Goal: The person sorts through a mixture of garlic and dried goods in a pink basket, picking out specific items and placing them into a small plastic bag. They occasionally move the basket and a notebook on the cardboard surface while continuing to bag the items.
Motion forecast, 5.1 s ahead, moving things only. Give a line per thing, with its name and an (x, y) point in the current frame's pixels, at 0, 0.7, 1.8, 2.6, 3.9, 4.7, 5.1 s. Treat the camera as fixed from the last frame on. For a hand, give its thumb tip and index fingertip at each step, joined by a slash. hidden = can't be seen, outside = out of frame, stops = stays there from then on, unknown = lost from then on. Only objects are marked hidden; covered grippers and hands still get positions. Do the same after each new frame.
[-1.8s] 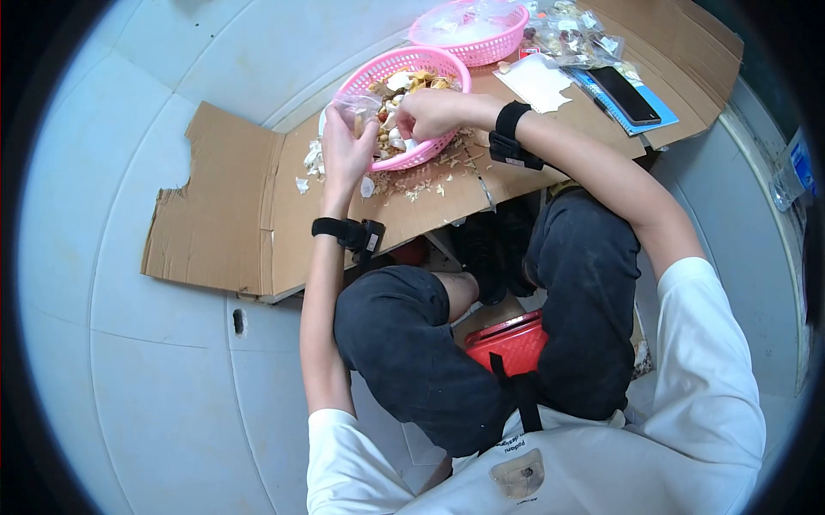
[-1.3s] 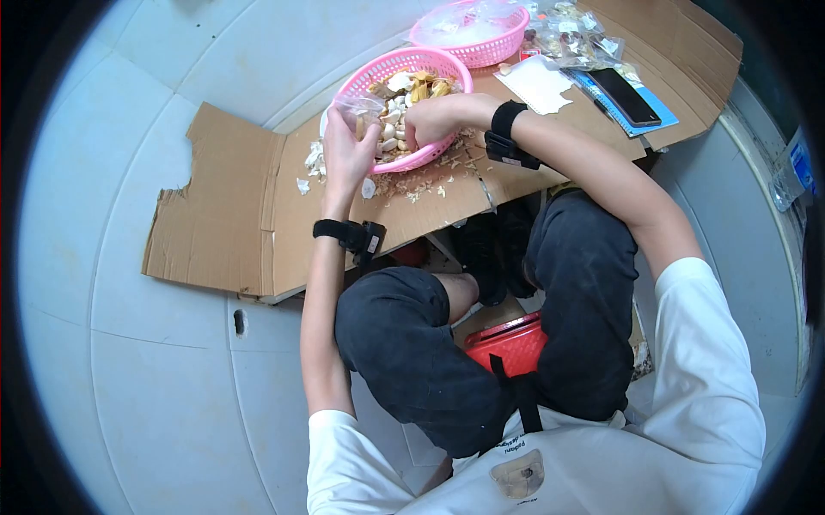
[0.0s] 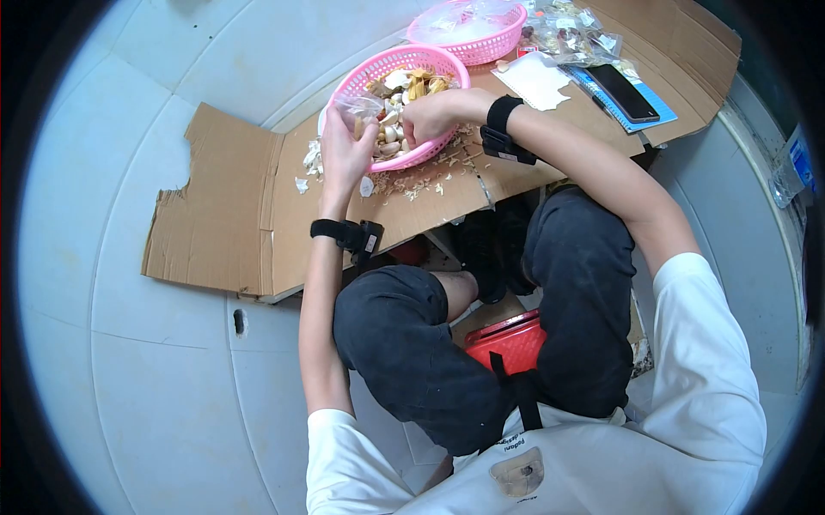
small clear plastic bag: (357, 112) (355, 114) (360, 94) (350, 101) (369, 108) (361, 118) (360, 117)
pink basket of dried goods: (400, 108) (400, 108) (400, 108) (392, 106) (402, 126) stops
left hand: (373, 121)/(350, 109) (371, 121)/(350, 107) (371, 94)/(350, 90) (359, 103)/(340, 110) (388, 115)/(366, 103) (383, 127)/(362, 112) (384, 125)/(360, 109)
right hand: (420, 146)/(417, 144) (412, 139)/(413, 135) (385, 48)/(383, 58) (421, 62)/(414, 65) (376, 93)/(372, 92) (398, 115)/(398, 110) (422, 141)/(416, 132)

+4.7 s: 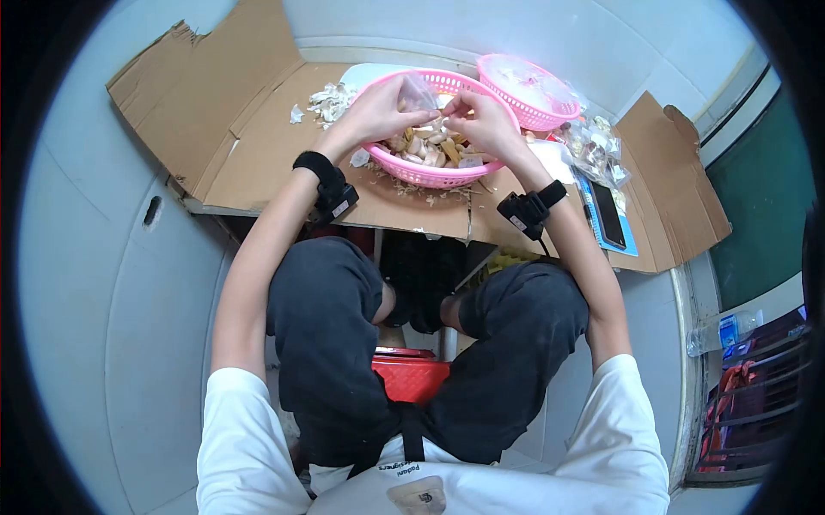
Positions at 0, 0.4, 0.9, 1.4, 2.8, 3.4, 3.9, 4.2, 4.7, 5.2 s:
small clear plastic bag: (416, 97) (414, 96) (417, 100) (413, 102) (431, 105) (417, 93) (417, 92) (418, 92) (420, 92) (426, 86)
left hand: (432, 118)/(418, 93) (431, 117)/(417, 88) (423, 87)/(408, 86) (419, 84)/(401, 90) (437, 132)/(419, 117) (430, 100)/(412, 87) (432, 99)/(415, 85) (433, 100)/(416, 85) (432, 100)/(416, 87) (435, 104)/(411, 108)
right hand: (445, 117)/(446, 113) (444, 152)/(442, 141) (438, 154)/(441, 134) (439, 160)/(440, 147) (456, 91)/(450, 100) (447, 144)/(434, 125) (444, 143)/(437, 143) (441, 148)/(435, 143) (440, 151)/(427, 140) (433, 147)/(422, 140)

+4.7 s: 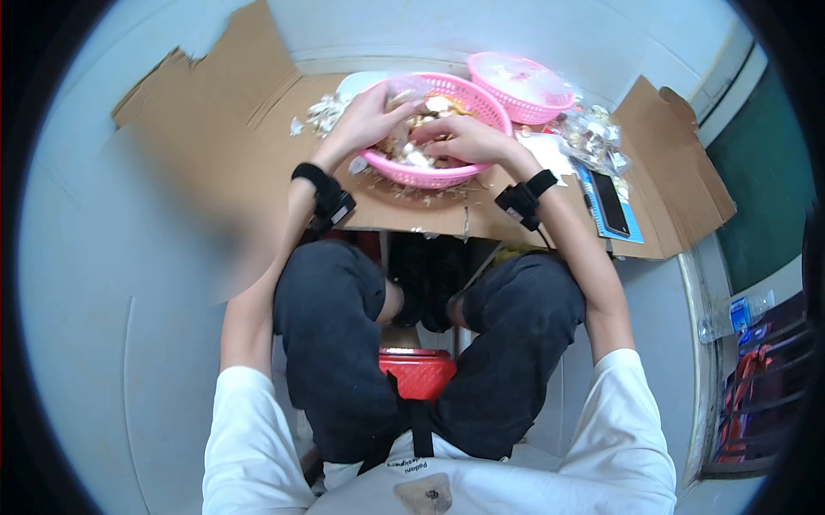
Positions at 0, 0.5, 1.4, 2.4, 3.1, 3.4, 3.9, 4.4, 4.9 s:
small clear plastic bag: (407, 97) (413, 89) (425, 74) (432, 73) (429, 71) (430, 88) (421, 94) (432, 89) (436, 81)
left hand: (418, 103)/(404, 91) (423, 106)/(402, 113) (436, 102)/(420, 101) (445, 99)/(429, 94) (442, 101)/(426, 95) (434, 112)/(420, 99) (428, 122)/(409, 109) (441, 123)/(430, 102) (446, 120)/(435, 98)
right hand: (432, 152)/(419, 142) (424, 149)/(415, 143) (437, 125)/(430, 121) (440, 120)/(438, 123) (454, 91)/(449, 93) (459, 75)/(454, 73) (436, 80)/(435, 72) (447, 84)/(438, 75) (459, 82)/(450, 72)

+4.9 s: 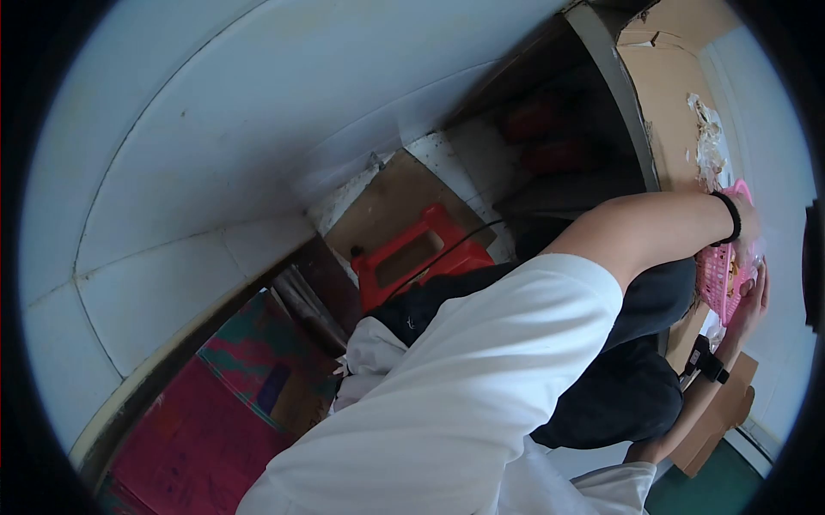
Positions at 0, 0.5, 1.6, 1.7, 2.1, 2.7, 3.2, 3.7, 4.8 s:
left hand: (733, 267)/(740, 240) (733, 269)/(740, 238) (731, 265)/(736, 237) (731, 264)/(736, 236) (732, 268)/(741, 245) (747, 270)/(752, 244) (752, 258)/(750, 239) (753, 263)/(751, 240) (739, 274)/(744, 250)
right hand: (758, 274)/(761, 258) (760, 273)/(759, 262) (770, 277)/(759, 254) (770, 277)/(760, 252) (775, 281)/(766, 253) (777, 294)/(775, 271) (724, 272)/(724, 255) (725, 269)/(732, 251) (764, 273)/(760, 257)

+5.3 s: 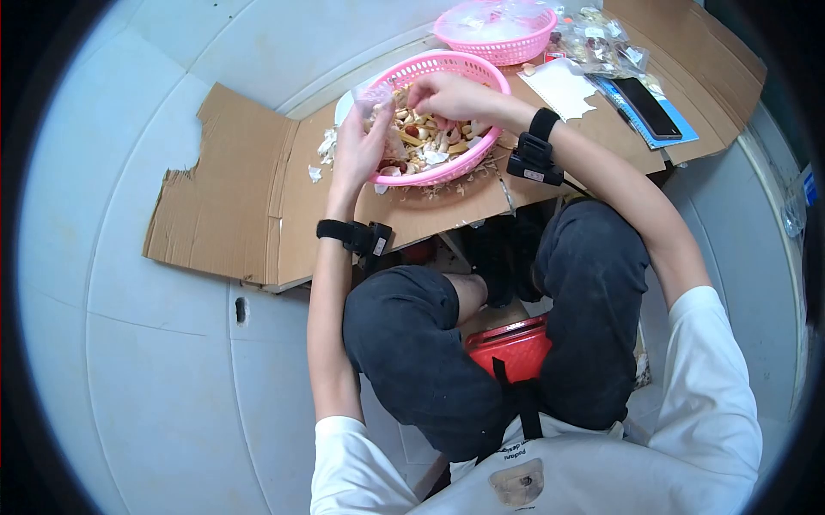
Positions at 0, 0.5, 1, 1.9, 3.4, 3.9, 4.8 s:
left hand: (394, 104)/(386, 98) (389, 105)/(382, 105) (392, 105)/(384, 101) (409, 117)/(393, 109) stops
right hand: (416, 108)/(412, 107) (434, 143)/(420, 137) (432, 144)/(421, 138) (403, 78)/(414, 80) (423, 97)/(414, 97) (443, 123)/(426, 130) (426, 99)/(412, 102)

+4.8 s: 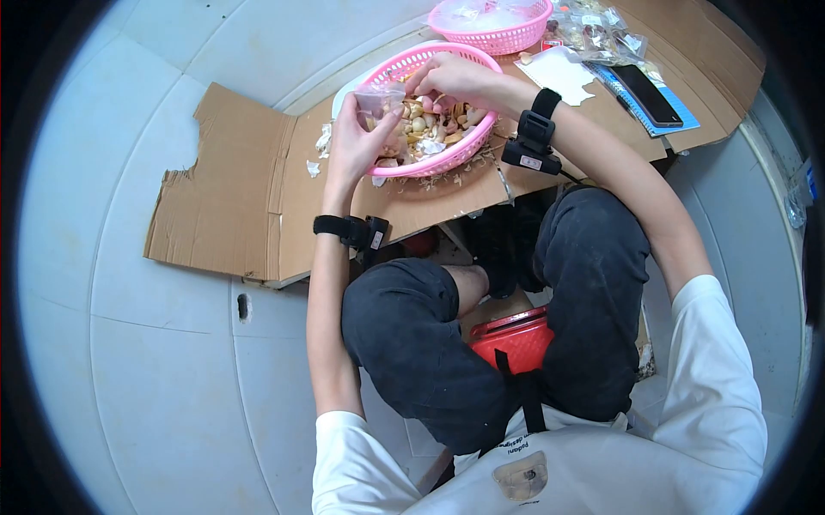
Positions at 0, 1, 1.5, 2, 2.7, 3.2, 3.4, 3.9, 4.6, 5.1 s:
left hand: (400, 111)/(377, 101) (400, 114)/(392, 102) stops
right hand: (420, 90)/(406, 93) (403, 106)/(398, 110) (407, 109)/(400, 117) (408, 88)/(413, 90) (388, 77)/(391, 74) (390, 70)/(384, 73) (392, 65)/(383, 64) (393, 68)/(400, 59) (393, 83)/(400, 80) (378, 73)/(385, 91)

